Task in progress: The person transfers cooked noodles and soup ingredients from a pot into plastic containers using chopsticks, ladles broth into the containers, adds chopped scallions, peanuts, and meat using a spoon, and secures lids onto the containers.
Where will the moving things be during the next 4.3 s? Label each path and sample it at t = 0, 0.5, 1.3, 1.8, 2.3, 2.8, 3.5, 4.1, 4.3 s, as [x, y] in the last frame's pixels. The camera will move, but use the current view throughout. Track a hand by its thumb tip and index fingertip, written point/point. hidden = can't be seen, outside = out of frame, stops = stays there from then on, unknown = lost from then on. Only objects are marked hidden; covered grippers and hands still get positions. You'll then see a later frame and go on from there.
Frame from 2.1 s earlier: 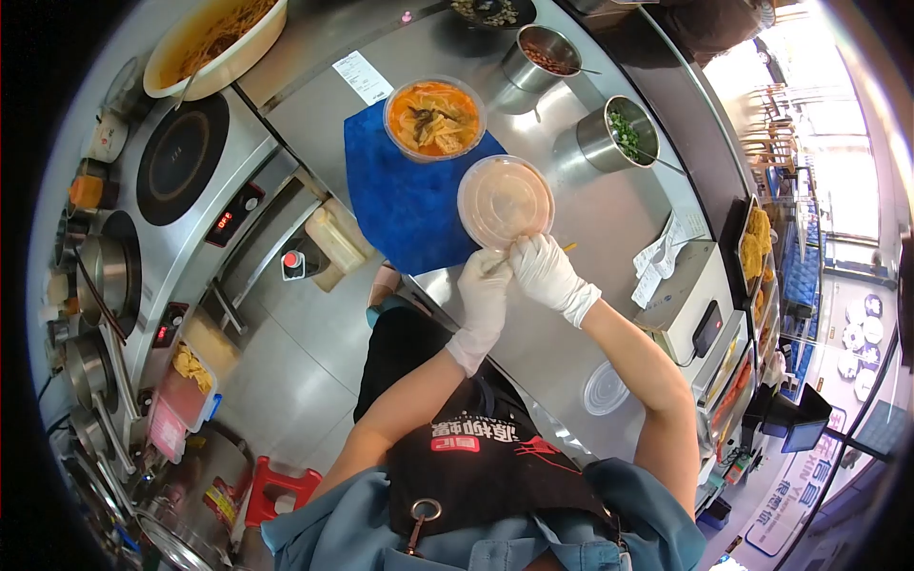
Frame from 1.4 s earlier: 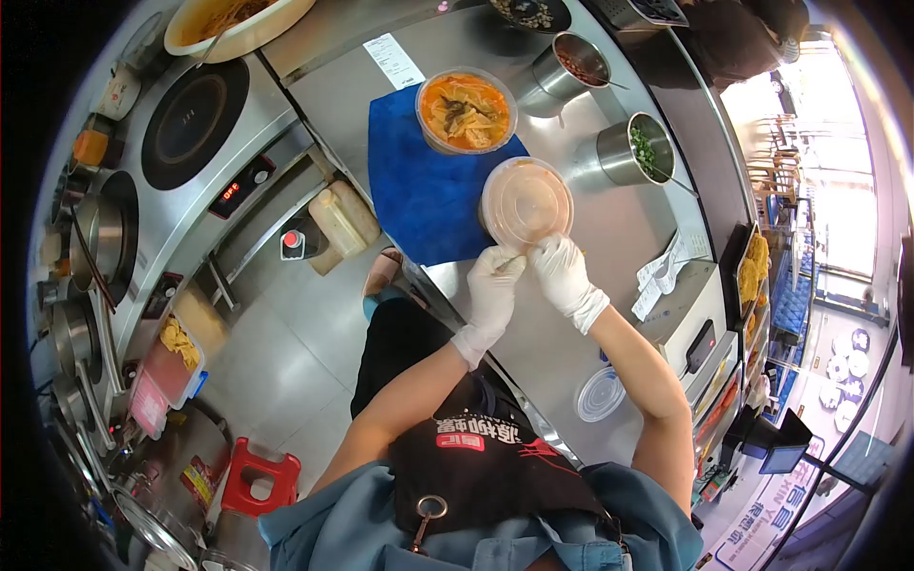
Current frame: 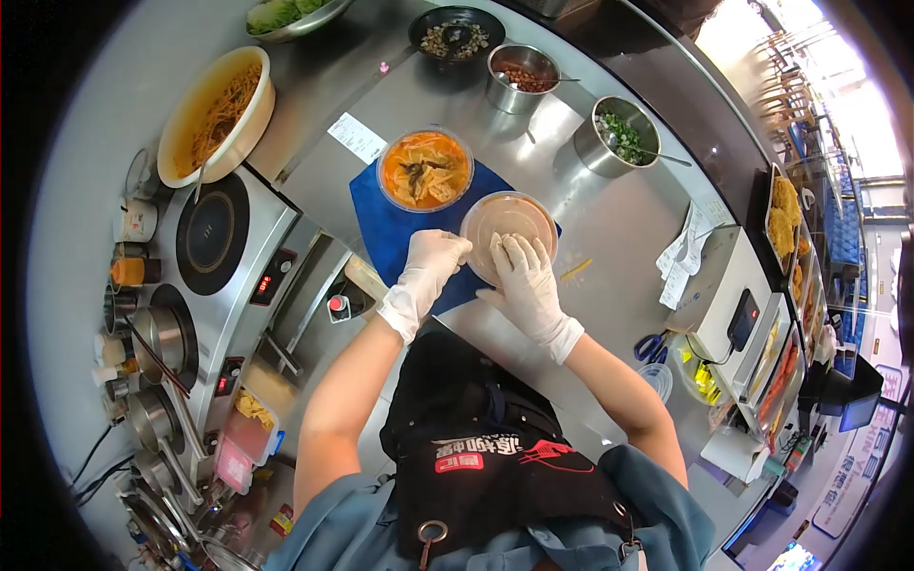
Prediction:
clear plastic lid: [508, 237] [509, 238] [516, 230] [584, 216] [602, 300] stops
steel pot of chopped scallions: [618, 136] [618, 136] [618, 136] [618, 136] [618, 136] [604, 146] [558, 140] [538, 135] [543, 133]
metal spoon: [660, 157] [660, 157] [660, 157] [660, 157] [660, 157] [658, 130] [595, 155] [545, 221] [563, 140]
left hand: [471, 244]/[467, 249] [463, 248]/[464, 250] [461, 238]/[464, 246] [463, 239]/[463, 244] [584, 121]/[578, 127] [582, 124]/[589, 109] [523, 113]/[538, 89] [501, 108]/[514, 88] [507, 103]/[522, 82]
right hand: [487, 295]/[495, 239] [471, 259]/[485, 240] [487, 264]/[499, 245] [611, 232]/[613, 234] [682, 228]/[681, 228] [661, 154]/[665, 138] [640, 154]/[623, 155] [568, 261]/[560, 227] [573, 175]/[575, 147]

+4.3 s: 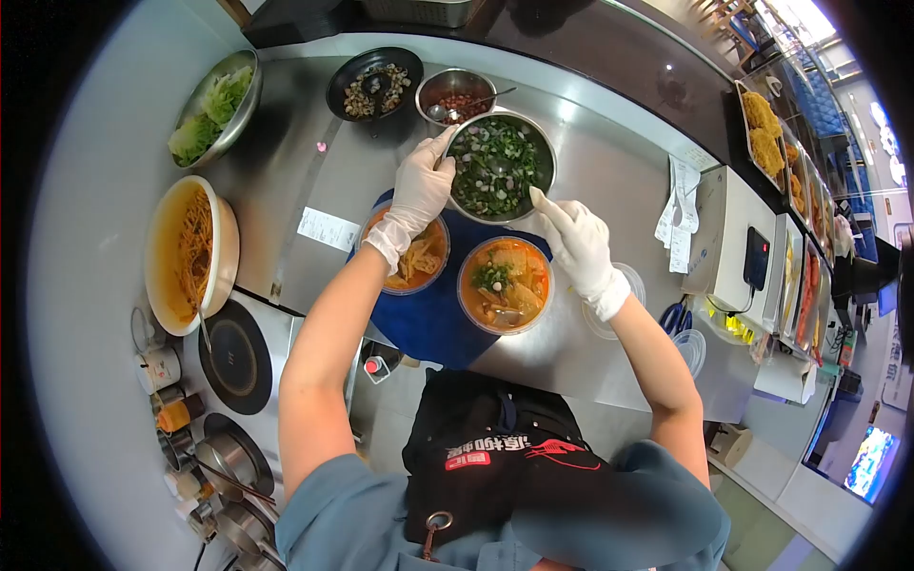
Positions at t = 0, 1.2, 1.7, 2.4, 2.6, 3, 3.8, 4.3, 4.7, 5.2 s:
steel pot of chopped scallions: [498, 167] [459, 149] [537, 149] [557, 145] stops
metal spoon: [520, 178] [420, 238] [591, 135] stops
steel pot of peanuts: [456, 98] [456, 98] [456, 98] [453, 100] [455, 106] [434, 124] [399, 146] [401, 146] [399, 146] [418, 141]
metal spoon: [477, 101] [477, 101] [477, 101] [456, 90] [463, 92] [463, 134] [425, 203] [422, 203] [422, 198] [419, 132]
left hand: [451, 158]/[457, 127] [411, 133]/[423, 104] [491, 130]/[495, 106] [430, 108]/[423, 115] [426, 119]/[420, 122] [399, 136]/[391, 138] [367, 159]/[361, 163] [368, 157]/[362, 160] [367, 157]/[363, 159] [383, 149]/[376, 152]
right hand: [542, 218]/[534, 191] [451, 258]/[435, 240] [604, 134]/[615, 126] [473, 78]/[470, 78] [486, 102]/[479, 95] [496, 117]/[485, 121] [476, 194]/[462, 186] [473, 197]/[458, 188] [482, 181]/[467, 178] [466, 153]/[457, 140]

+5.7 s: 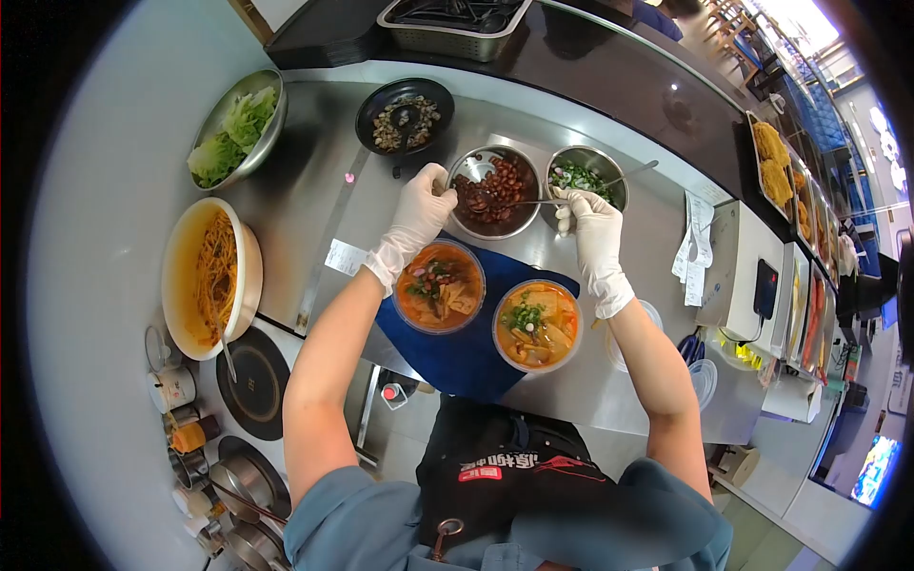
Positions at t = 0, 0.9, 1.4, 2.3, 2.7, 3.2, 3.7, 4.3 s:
steel pot of peanuts: [494, 191] [509, 190] [503, 186] [505, 142] stops
metal spoon: [526, 201] [541, 204] [565, 311] [506, 122] stops
black bowl of meat: [404, 117] [404, 117] [404, 117] [404, 117] [405, 118] [408, 135] [395, 150] [411, 158]
black plastic ladle: [401, 138] [401, 138] [401, 138] [401, 143] [416, 125] [426, 142] [449, 243] [452, 179]
left hand: [454, 192]/[448, 192] [470, 190]/[463, 188] [468, 188]/[462, 186] [387, 182]/[390, 190] [383, 145]/[385, 136] [378, 166]/[383, 154] [366, 186]/[369, 175] [377, 197]/[381, 185]
right hand: [572, 193]/[559, 195] [602, 202]/[588, 201] [615, 350]/[597, 329] [388, 150]/[391, 173] [431, 136]/[441, 141] [451, 148]/[452, 157] [504, 268]/[498, 258] [493, 206]/[490, 211]

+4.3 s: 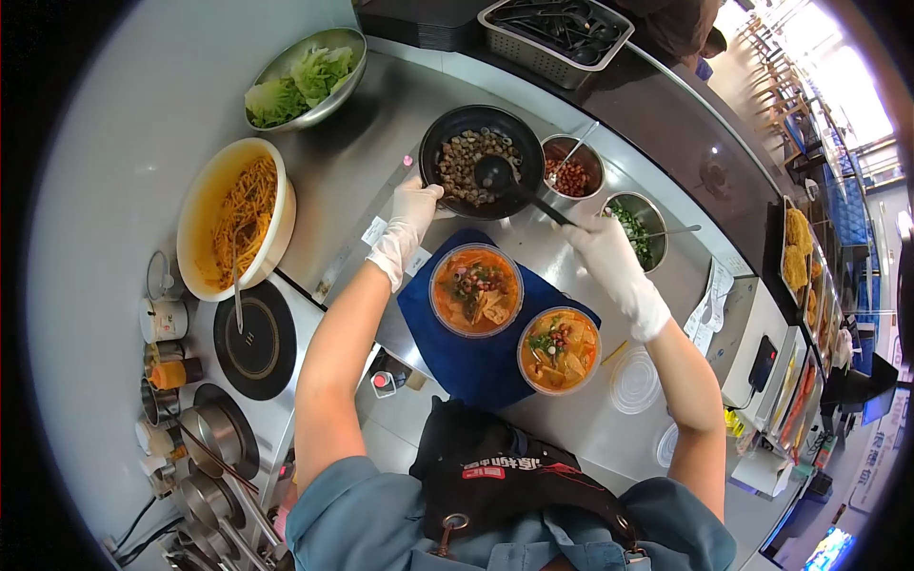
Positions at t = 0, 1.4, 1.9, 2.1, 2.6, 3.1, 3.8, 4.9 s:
clear plastic lid: [634, 380] [634, 380] [634, 380] [634, 380] [637, 379] [642, 409] [560, 349] [554, 347]
black bowl of meat: [481, 161] [496, 159] [486, 149] [477, 142] [484, 128] stops
black plastic ladle: [524, 194] [597, 332] [519, 174] [508, 155] stops
left hand: [439, 188]/[445, 178] [455, 182]/[461, 172] [453, 174]/[454, 163] [447, 173]/[443, 162] [449, 148]/[448, 150] [489, 385]/[496, 370] [522, 366]/[519, 356] [520, 359]/[521, 350]
right hand: [562, 232]/[554, 235] [634, 383]/[632, 364] [571, 213]/[558, 223] [614, 217]/[615, 211] [627, 421]/[631, 413] [638, 456]/[642, 450] [607, 360]/[606, 361] [597, 340]/[597, 330]

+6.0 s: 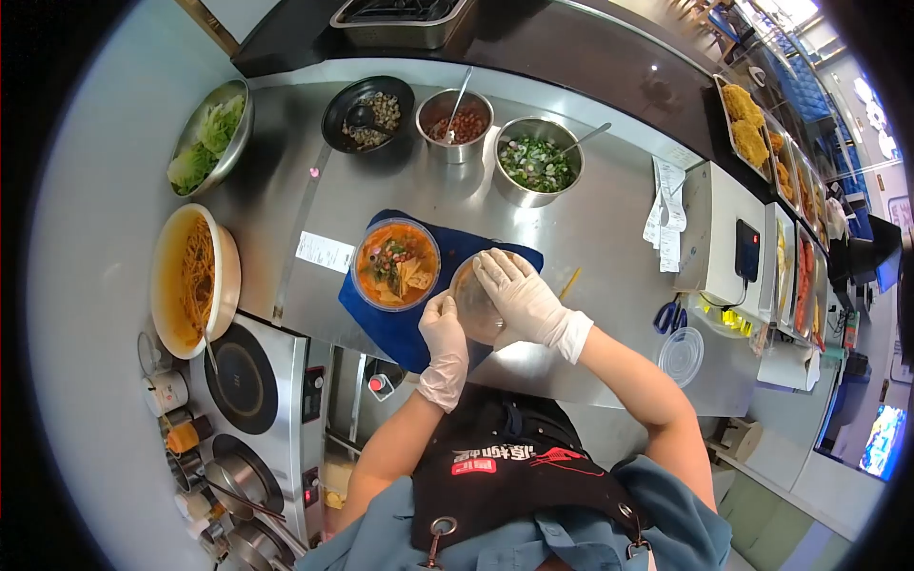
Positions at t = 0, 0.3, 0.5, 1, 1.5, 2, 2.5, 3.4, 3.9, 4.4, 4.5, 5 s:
left hand: [447, 295]/[454, 290] [447, 310]/[456, 308] [447, 288]/[454, 289] [447, 285]/[458, 290] [488, 323]/[461, 283] [504, 341]/[477, 271] [504, 340]/[477, 271] unknown
right hand: [504, 337]/[482, 263] [519, 342]/[471, 274] [521, 342]/[470, 274] [521, 339]/[467, 273] [509, 333]/[475, 273] [495, 258]/[494, 255] [534, 282]/[533, 282] [534, 310]/[530, 308] [524, 330]/[524, 324] [518, 333]/[485, 267] [519, 332]/[478, 272] [673, 380]/[678, 370]

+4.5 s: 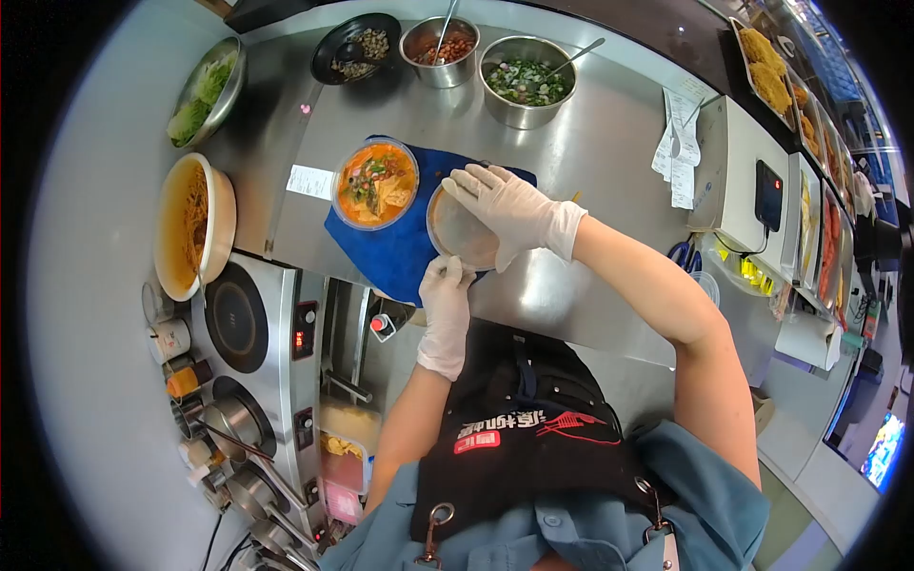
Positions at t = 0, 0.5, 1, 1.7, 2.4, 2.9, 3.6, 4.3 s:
clear plastic lid: [703, 293] [706, 308] [656, 269] [366, 181] [361, 182] [366, 184] [371, 186] [362, 179]
left hand: [454, 257]/[457, 259] [483, 298]/[485, 300] [505, 304]/[506, 285] [345, 212]/[340, 208] [339, 209]/[349, 211] [340, 166]/[348, 170] [372, 138]/[376, 145] [371, 138]/[372, 144]
right hand: [502, 252]/[451, 182] [683, 327]/[688, 316] [698, 299]/[692, 292] [410, 147]/[414, 146] [394, 148]/[397, 152] [397, 149]/[398, 154] [398, 149]/[397, 152] [391, 144]/[395, 150]

